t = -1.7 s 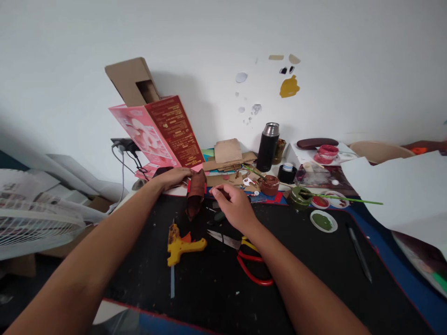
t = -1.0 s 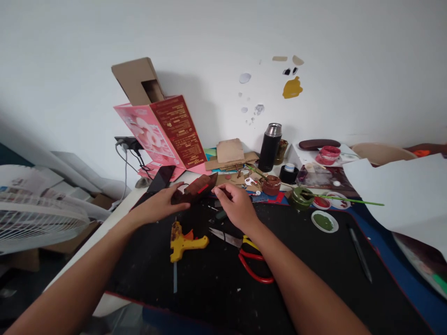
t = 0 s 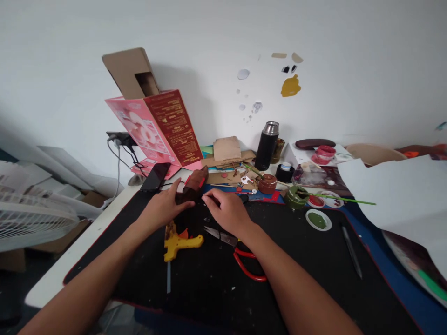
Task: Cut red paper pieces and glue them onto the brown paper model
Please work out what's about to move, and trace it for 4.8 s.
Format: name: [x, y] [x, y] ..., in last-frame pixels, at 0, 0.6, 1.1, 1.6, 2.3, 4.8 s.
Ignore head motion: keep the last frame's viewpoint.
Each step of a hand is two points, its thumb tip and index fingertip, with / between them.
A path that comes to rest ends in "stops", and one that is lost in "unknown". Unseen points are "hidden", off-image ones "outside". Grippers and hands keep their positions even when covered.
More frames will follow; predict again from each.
left hand: [193, 201]/[181, 179] [218, 165]/[222, 164] [230, 169]/[235, 165] [230, 169]/[236, 167] [218, 170]/[214, 170] unknown
right hand: [205, 197]/[202, 199] [208, 191]/[206, 193] [197, 207]/[200, 206] [196, 210]/[200, 209] [209, 191]/[208, 193] [224, 174]/[223, 185]

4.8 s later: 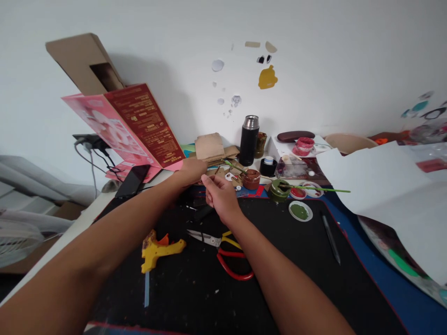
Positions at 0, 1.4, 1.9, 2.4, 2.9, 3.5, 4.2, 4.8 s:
yellow hot glue gun: [154, 251] [154, 251] [152, 247] [156, 243] [142, 246] [146, 243] stops
thin red paper strip: hidden [211, 174] [210, 174] [190, 190] [184, 196] [184, 200] [206, 223] [221, 223]
small brown cardboard disc: hidden hidden hidden hidden hidden [142, 217] [129, 222] [113, 228]
right hand: [201, 174]/[203, 185] [199, 176]/[204, 188] [197, 178]/[203, 190] [195, 181]/[200, 192] [191, 185]/[195, 194] [189, 192]/[193, 199] [210, 210]/[215, 218] [228, 216]/[229, 214]

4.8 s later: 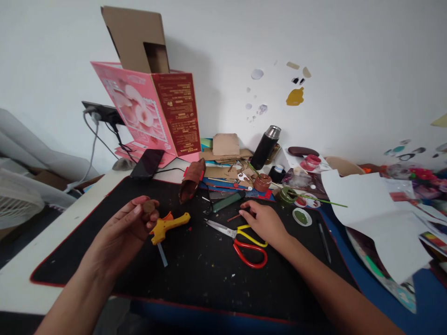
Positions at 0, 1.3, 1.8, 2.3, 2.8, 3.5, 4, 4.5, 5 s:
yellow hot glue gun: [164, 227] [158, 210] [185, 195] [220, 187] [205, 201] [201, 207] [214, 194] [219, 189] [212, 196]
small brown cardboard disc: [149, 207] [115, 261] [179, 254] [157, 235] hidden hidden hidden [180, 185] [182, 192]
left hand: [148, 207]/[147, 199] [107, 252]/[109, 239] [173, 251]/[185, 221] [173, 234]/[176, 219] [179, 213]/[177, 207] [196, 212]/[195, 207] [183, 197]/[180, 194] [179, 186]/[180, 180] [180, 190]/[182, 183]
right hand: [241, 211]/[240, 210] [161, 216]/[165, 212] [184, 204]/[182, 207] [219, 190]/[208, 202] [208, 202]/[189, 219] [202, 210]/[181, 229] [215, 197]/[195, 211] [214, 192]/[204, 206] [205, 199]/[203, 217]

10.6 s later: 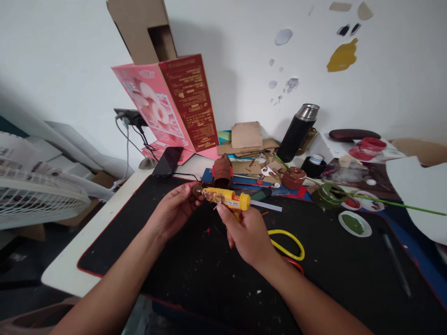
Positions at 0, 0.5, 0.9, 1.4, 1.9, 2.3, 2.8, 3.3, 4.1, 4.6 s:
yellow hot glue gun: [228, 198] [230, 197] [228, 198] [227, 198] [228, 198] [230, 198] [230, 198] [225, 200] [169, 207] [172, 219]
small brown cardboard disc: [196, 191] [196, 190] [196, 190] [197, 189] [196, 189] [196, 190] [197, 190] [146, 180] [149, 229] [151, 271]
left hand: [193, 187]/[199, 185] [194, 188]/[199, 185] [193, 187]/[199, 184] [195, 188]/[200, 184] [192, 187]/[198, 183] [193, 188]/[199, 184] [194, 189]/[200, 186] [142, 179]/[151, 176] unknown
right hand: [218, 204]/[227, 229] [220, 202]/[228, 228] [217, 204]/[224, 226] [217, 204]/[221, 223] [217, 204]/[221, 223] [219, 203]/[227, 226] [219, 203]/[223, 220] [214, 207]/[214, 216] [168, 215]/[180, 205] [211, 217]/[214, 215]

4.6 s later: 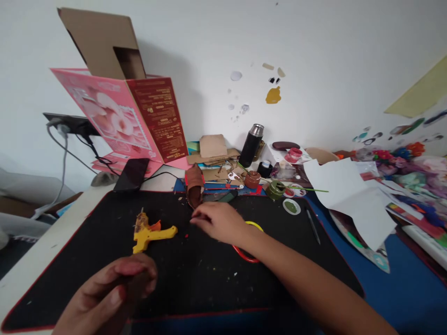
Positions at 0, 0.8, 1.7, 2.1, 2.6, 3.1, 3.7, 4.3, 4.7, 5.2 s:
thin red paper strip: [230, 213] [223, 214] [223, 213] [226, 212] [219, 207] [225, 211] stops
small brown cardboard disc: [138, 284] [225, 197] [226, 202] [227, 207] [225, 207] [229, 214] stops
left hand: [125, 286]/[132, 273] [226, 193]/[224, 194] [227, 200]/[222, 197] [227, 202]/[224, 201] [227, 202]/[225, 205] [231, 209]/[229, 213] [231, 209]/[229, 215] [230, 208]/[230, 212] [234, 215]/[228, 212] [232, 215]/[226, 214]
right hand: [190, 222]/[192, 220] [236, 211]/[235, 210] [240, 210]/[240, 209] [240, 201]/[239, 200] [232, 195]/[231, 193] [239, 197]/[239, 195] [239, 197]/[239, 196] [238, 197]/[238, 196] stops

